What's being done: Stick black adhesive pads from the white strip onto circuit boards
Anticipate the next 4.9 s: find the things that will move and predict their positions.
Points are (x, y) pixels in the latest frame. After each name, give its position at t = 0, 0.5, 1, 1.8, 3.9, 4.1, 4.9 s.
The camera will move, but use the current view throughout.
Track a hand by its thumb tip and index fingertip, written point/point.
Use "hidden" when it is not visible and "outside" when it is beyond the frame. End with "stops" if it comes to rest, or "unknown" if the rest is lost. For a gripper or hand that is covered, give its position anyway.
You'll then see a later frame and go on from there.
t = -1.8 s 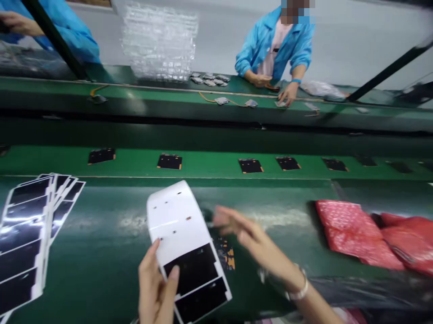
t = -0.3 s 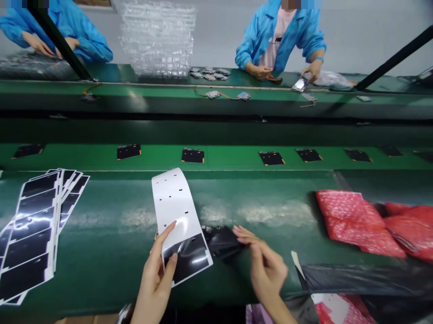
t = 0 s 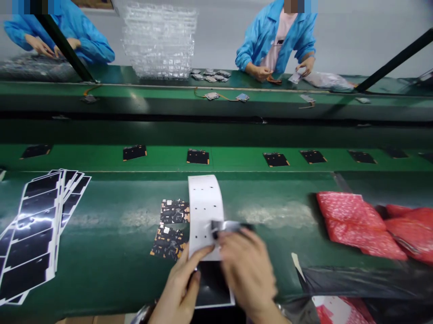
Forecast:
white backing strip: (207, 236) (180, 224) (172, 209) (152, 202) (98, 258) (119, 250) (188, 223)
black adhesive pad: (231, 230) (191, 251) (224, 233) (221, 239) (247, 158) stops
black adhesive pad: (212, 283) (186, 277) (181, 237) (164, 225) (117, 273) (135, 267) (200, 247)
black circuit board: (215, 237) (218, 240) (247, 158) stops
black circuit board: (175, 212) (175, 212) (175, 212) (175, 212) (171, 214) (192, 212) (210, 207)
left hand: (189, 269)/(200, 249) (166, 264)/(178, 248) (166, 246)/(182, 225) (153, 228)/(155, 210) (112, 279)/(68, 267) unknown
right hand: (235, 252)/(226, 238) (218, 254)/(214, 228) (233, 236)/(237, 248) (229, 240)/(244, 257) (177, 218)/(173, 198) (193, 229)/(186, 212) (203, 285)/(191, 274)

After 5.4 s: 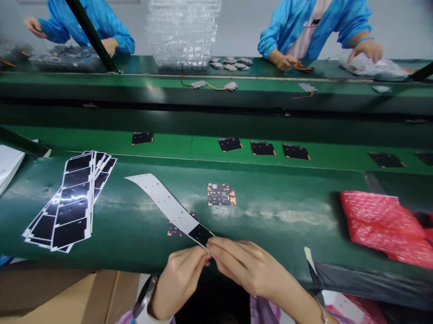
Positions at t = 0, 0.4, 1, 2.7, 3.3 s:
white backing strip: (173, 210) (172, 214) (191, 203) (153, 185) (153, 185)
black adhesive pad: (201, 235) (197, 229) (240, 210) (221, 185) (221, 185)
left hand: (204, 253)/(212, 266) (197, 247)/(198, 234) (190, 239)/(194, 217) (160, 201)/(143, 190) (161, 201)/(143, 190)
right hand: (220, 257)/(208, 251) (209, 255)/(201, 254) (240, 227)/(235, 224) (229, 189)/(238, 197) (229, 190)/(238, 198)

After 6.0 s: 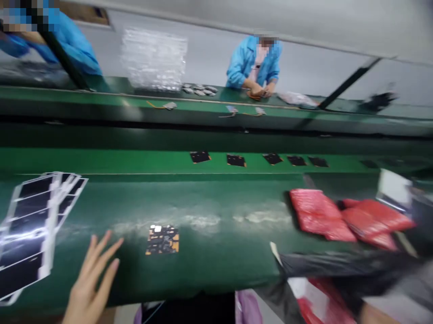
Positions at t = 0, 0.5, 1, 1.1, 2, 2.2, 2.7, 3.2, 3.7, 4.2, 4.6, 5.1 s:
black adhesive pad: hidden hidden hidden hidden (161, 194) (169, 196) (166, 221) (186, 249) (186, 246) (186, 237) (173, 235) (168, 246)
black circuit board: (162, 239) (162, 239) (163, 239) (167, 238) (188, 225) stops
white strip of black pads: (26, 234) (31, 231) (73, 261) (118, 244) (153, 242) (166, 241) (171, 257) (186, 263) (187, 259) (193, 263) (178, 250) (168, 260)
white strip of black pads: hidden hidden (80, 261) (124, 244) (132, 244) (100, 242) (88, 237) stops
left hand: (114, 260)/(118, 239) (14, 243)/(3, 249) (56, 270)/(48, 258) (97, 279)/(87, 257) (120, 257)/(126, 255) (87, 242)/(82, 235) (159, 248)/(165, 239) (178, 273)/(184, 272) (178, 271)/(184, 265) (175, 272)/(179, 252) (166, 263)/(170, 240) (151, 263)/(159, 242)

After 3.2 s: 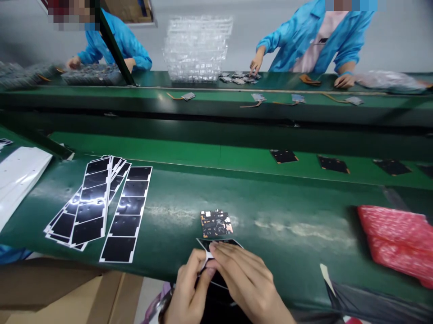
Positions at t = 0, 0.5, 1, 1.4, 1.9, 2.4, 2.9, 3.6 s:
black adhesive pad: (220, 248) (221, 241) (216, 225) (201, 220) (193, 229) (208, 211) stops
white strip of black pads: (218, 261) (220, 255) (221, 257) (205, 240) (194, 247) (171, 242) stops
left hand: (209, 268)/(215, 269) (209, 266)/(216, 262) (205, 265)/(209, 246) (195, 254)/(200, 232) (181, 249)/(189, 232) (159, 229)/(155, 215) stops
right hand: (222, 262)/(209, 254) (219, 260)/(213, 253) (227, 230)/(225, 237) (211, 255)/(210, 241) (209, 230)/(216, 236) (225, 218)/(234, 227) stops

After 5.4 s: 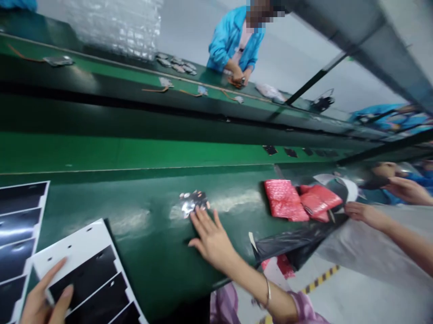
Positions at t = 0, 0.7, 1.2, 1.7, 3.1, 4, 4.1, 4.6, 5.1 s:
black adhesive pad: (195, 204) (367, 162) stops
black circuit board: (194, 202) (366, 162) stops
red bubble-wrap packet: (281, 196) (280, 194) (218, 238) (221, 238) (189, 233) (153, 245) stops
red bubble-wrap packet: (294, 210) (294, 210) (294, 210) (294, 210) (294, 210) (231, 281) (226, 280) (210, 257) (210, 254)
right hand: (188, 238)/(186, 216) (276, 191)/(294, 187) (237, 229)/(230, 222) (236, 239)/(226, 243) (312, 249)/(301, 253) (263, 258)/(256, 261) (265, 249)/(252, 247) (229, 257)/(228, 268) (283, 233)/(278, 238)

